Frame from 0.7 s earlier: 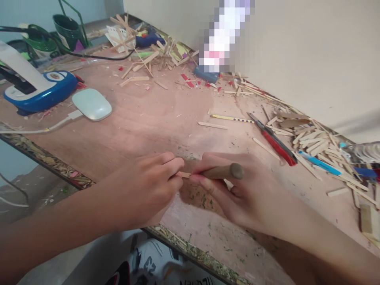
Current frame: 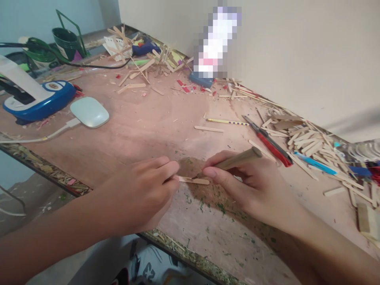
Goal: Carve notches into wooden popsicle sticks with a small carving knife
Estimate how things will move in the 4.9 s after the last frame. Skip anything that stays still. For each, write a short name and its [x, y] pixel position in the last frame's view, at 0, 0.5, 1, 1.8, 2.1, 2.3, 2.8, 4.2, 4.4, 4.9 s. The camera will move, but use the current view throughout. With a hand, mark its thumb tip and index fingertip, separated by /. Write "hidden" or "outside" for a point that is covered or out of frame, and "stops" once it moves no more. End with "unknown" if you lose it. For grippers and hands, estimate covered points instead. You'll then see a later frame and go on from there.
wooden-handled carving knife: [229, 163] [217, 168] [195, 149] [192, 141] [226, 148] [248, 153] [247, 147] [234, 160] [233, 163] [236, 164]
notched popsicle stick: [190, 180] [185, 179] [190, 181] [191, 180] [191, 180] [193, 170] [196, 171] [193, 179] stops
left hand: [171, 188]/[179, 184] [170, 189]/[175, 186] [170, 192]/[176, 190] [167, 194]/[173, 191] [167, 187]/[173, 192] [167, 174]/[175, 186] [183, 167]/[180, 174] [181, 160]/[180, 171] stops
right hand: [202, 168]/[206, 179] [194, 174]/[196, 183] [181, 153]/[192, 164] [179, 154]/[197, 167] [205, 161]/[207, 169] [225, 156]/[220, 156] [229, 144]/[224, 145] [223, 159]/[219, 170] [220, 159]/[218, 172] [224, 159]/[220, 172]

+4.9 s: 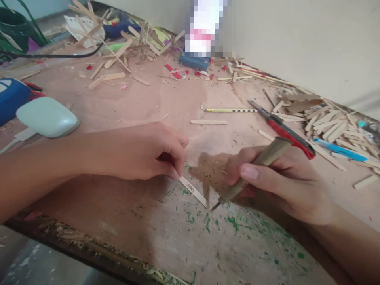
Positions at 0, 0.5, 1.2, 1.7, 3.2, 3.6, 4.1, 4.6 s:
wooden-handled carving knife: [251, 173] [259, 162] [300, 141] [266, 151] hidden [293, 142] [288, 134] [286, 136]
notched popsicle stick: [192, 189] [190, 187] [232, 131] [236, 139] [201, 176] [211, 175] [216, 157] [218, 160]
left hand: [175, 167]/[175, 182] [175, 164]/[173, 177] [227, 145]/[217, 137] [218, 150]/[236, 140] [204, 163]/[201, 166] [217, 194]/[209, 170] [194, 157]/[202, 164] [196, 153]/[204, 165]
right hand: [233, 168]/[228, 183] [244, 157]/[233, 166] [260, 136]/[255, 143] [242, 148]/[234, 152] unknown

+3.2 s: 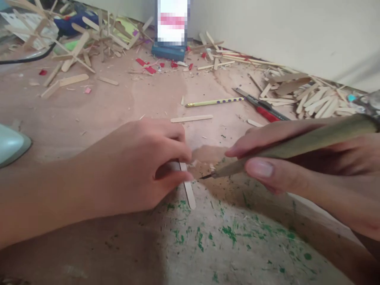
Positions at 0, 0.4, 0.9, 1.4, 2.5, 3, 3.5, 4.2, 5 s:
wooden-handled carving knife: hidden [285, 135] [278, 123] [276, 126] [267, 130] [265, 130] [268, 139] [270, 132] [279, 131]
notched popsicle stick: [187, 184] [199, 180] [201, 159] [204, 162] [202, 161] [203, 162] [206, 161] stops
left hand: [188, 168]/[186, 171] [207, 202]/[197, 174] [175, 162]/[188, 168] [177, 158]/[190, 169] [170, 158]/[180, 172] [166, 159]/[179, 173] [169, 162]/[183, 170] [168, 162]/[179, 172] [166, 162]/[179, 173]

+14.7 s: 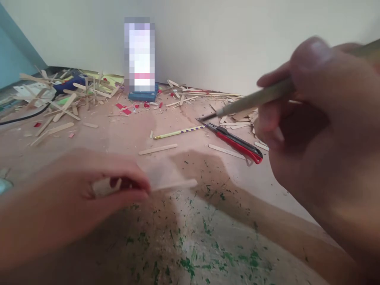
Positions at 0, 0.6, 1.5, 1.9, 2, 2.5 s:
wooden-handled carving knife: [285, 87] [209, 149] [192, 176] [186, 184] [189, 170] [190, 163]
notched popsicle stick: [166, 188] [172, 199] [170, 198] [163, 198] [167, 199] [167, 198]
left hand: [144, 186]/[140, 189] [155, 192]/[158, 204] [152, 192]/[150, 207] [150, 193]/[147, 210] [147, 191]/[148, 209] [146, 187]/[150, 204]
right hand: [277, 56]/[262, 101] [174, 159]/[185, 176] [164, 194]/[169, 198] [155, 201]/[168, 209] [158, 193]/[164, 203] [158, 180]/[176, 195]

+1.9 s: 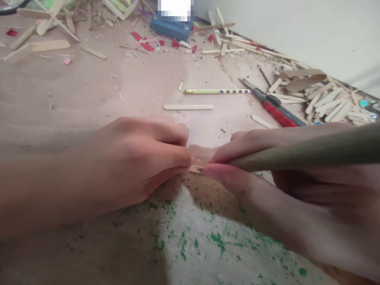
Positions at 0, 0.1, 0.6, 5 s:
wooden-handled carving knife: [285, 157] [297, 135] [291, 125] [340, 177]
notched popsicle stick: [197, 169] [202, 172] [205, 171] [215, 191]
left hand: [188, 161]/[175, 180] [185, 157]/[176, 179] [186, 152]/[180, 174] [205, 172]/[204, 191]
right hand: [207, 172]/[227, 187] [210, 163]/[218, 178] [210, 145]/[235, 170] [284, 176]/[272, 181]

